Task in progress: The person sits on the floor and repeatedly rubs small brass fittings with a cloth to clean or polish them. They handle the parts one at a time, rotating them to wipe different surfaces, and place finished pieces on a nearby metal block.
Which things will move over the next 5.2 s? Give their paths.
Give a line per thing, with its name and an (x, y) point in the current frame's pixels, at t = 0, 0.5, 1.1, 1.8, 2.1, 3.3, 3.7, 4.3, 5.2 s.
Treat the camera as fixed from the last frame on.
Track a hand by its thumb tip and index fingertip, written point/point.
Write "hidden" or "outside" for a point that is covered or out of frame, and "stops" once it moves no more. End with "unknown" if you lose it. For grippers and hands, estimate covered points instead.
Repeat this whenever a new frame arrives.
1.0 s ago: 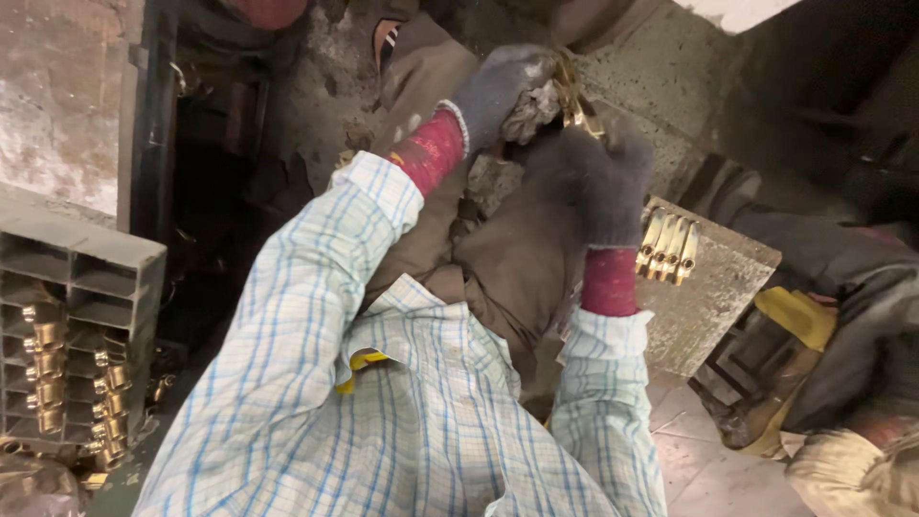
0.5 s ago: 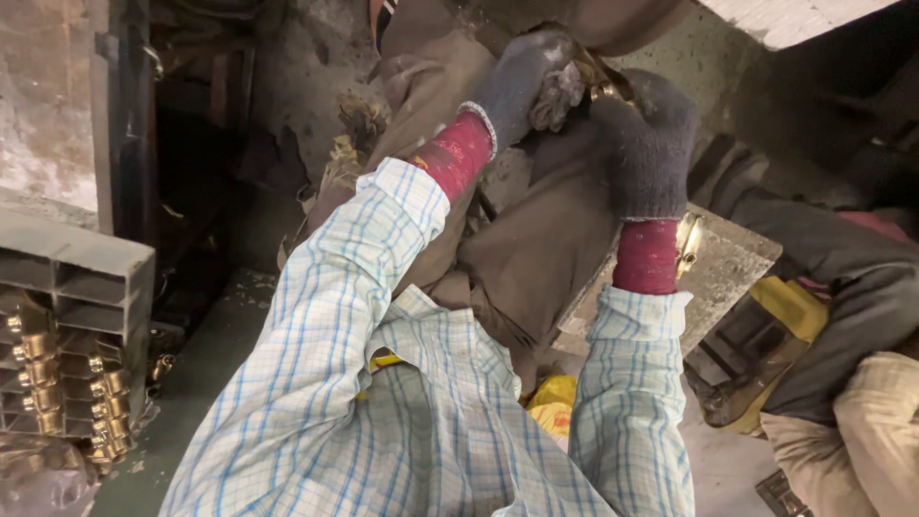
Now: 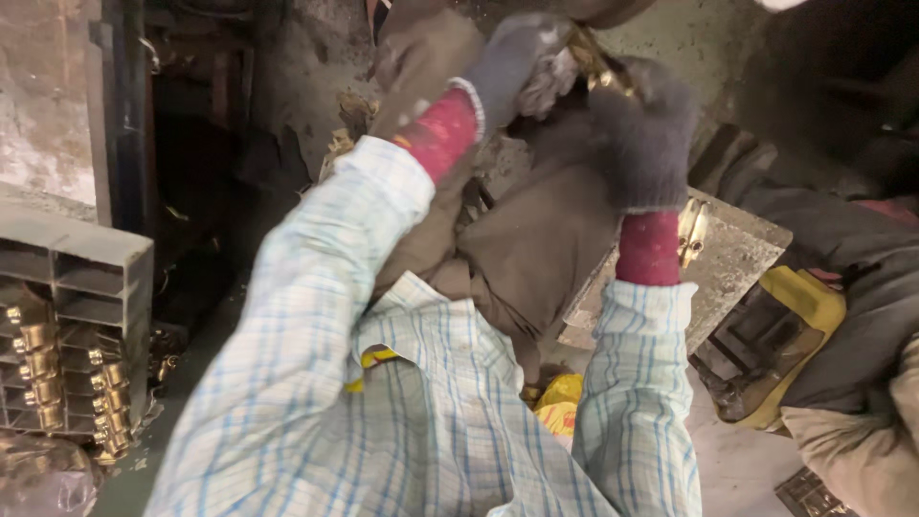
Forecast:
brass lever handle: (595, 63) (604, 82) (595, 60) (539, 167) (540, 178) (571, 53) (544, 58) (542, 174) (534, 174)
crumpled grey polishing cloth: (547, 83) (545, 93) (550, 86) (499, 143) (495, 165) (539, 80) (518, 78) (493, 171) (493, 166)
left hand: (555, 32)/(563, 57) (558, 37)/(573, 54) (557, 26)/(567, 51) (544, 104)/(566, 103) (561, 121)/(578, 118) (544, 15)/(548, 40) (517, 25)/(524, 46) (564, 125)/(577, 120) (563, 122)/(582, 122)
right hand: (596, 98)/(605, 76) (605, 120)/(612, 88) (608, 86)/(615, 62) (479, 217)/(541, 170) (474, 221)/(552, 180) (582, 65)/(580, 91) (561, 65)/(557, 70) (484, 234)/(487, 204) (487, 227)/(496, 190)

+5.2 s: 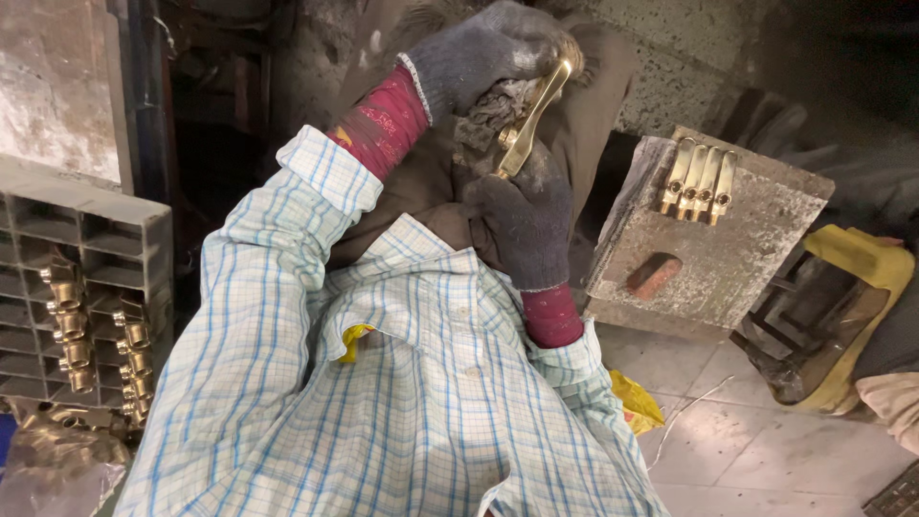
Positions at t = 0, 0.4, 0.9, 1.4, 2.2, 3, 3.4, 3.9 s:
brass lever handle: (531, 119) (523, 117) (469, 91) (483, 82) (557, 2) (529, 110) (480, 86) hidden
crumpled grey polishing cloth: (491, 118) (487, 114) (428, 167) (445, 125) (527, 48) hidden hidden hidden
left hand: (555, 63)/(577, 66) (535, 59)/(560, 57) (450, 129)/(468, 100) (470, 81)/(492, 53) outside (521, 149)/(540, 78) (474, 124)/(488, 76) unknown
right hand: (487, 173)/(494, 139) (465, 188)/(471, 172) (434, 165)/(449, 121) (455, 160)/(468, 99) (553, 29)/(556, 24) (520, 133)/(548, 84) (484, 149)/(500, 95) (502, 138)/(508, 102)

